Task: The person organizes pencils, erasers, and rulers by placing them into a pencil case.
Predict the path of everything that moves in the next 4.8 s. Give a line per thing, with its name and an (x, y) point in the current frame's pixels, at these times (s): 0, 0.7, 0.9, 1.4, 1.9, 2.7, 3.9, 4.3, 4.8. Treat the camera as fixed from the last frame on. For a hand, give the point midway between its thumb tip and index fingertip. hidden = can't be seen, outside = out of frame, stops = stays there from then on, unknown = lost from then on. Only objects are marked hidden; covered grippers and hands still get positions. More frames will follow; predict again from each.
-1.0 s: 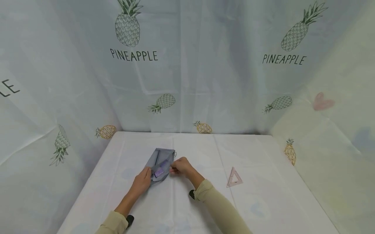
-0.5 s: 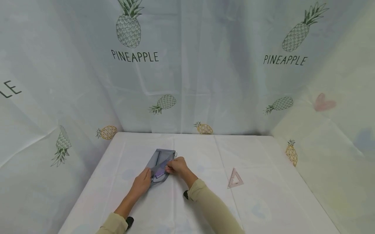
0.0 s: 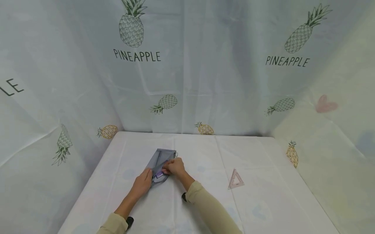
pink triangle ruler: (236, 180) (236, 180) (236, 180) (236, 180) hidden hidden (234, 180) (234, 181) (224, 179)
right hand: (163, 168) (174, 168) (176, 173) (194, 173) unknown

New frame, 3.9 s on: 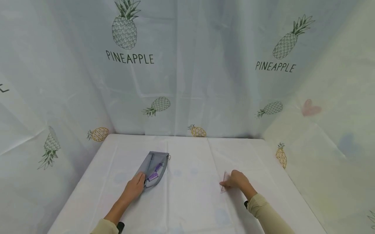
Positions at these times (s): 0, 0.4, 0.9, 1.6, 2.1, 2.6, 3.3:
pink triangle ruler: (226, 181) (226, 182) (216, 180) (192, 176) (170, 172) (156, 174) (152, 176)
right hand: (229, 185) (229, 184) (221, 178) (196, 174) (175, 172) (160, 174) (153, 173)

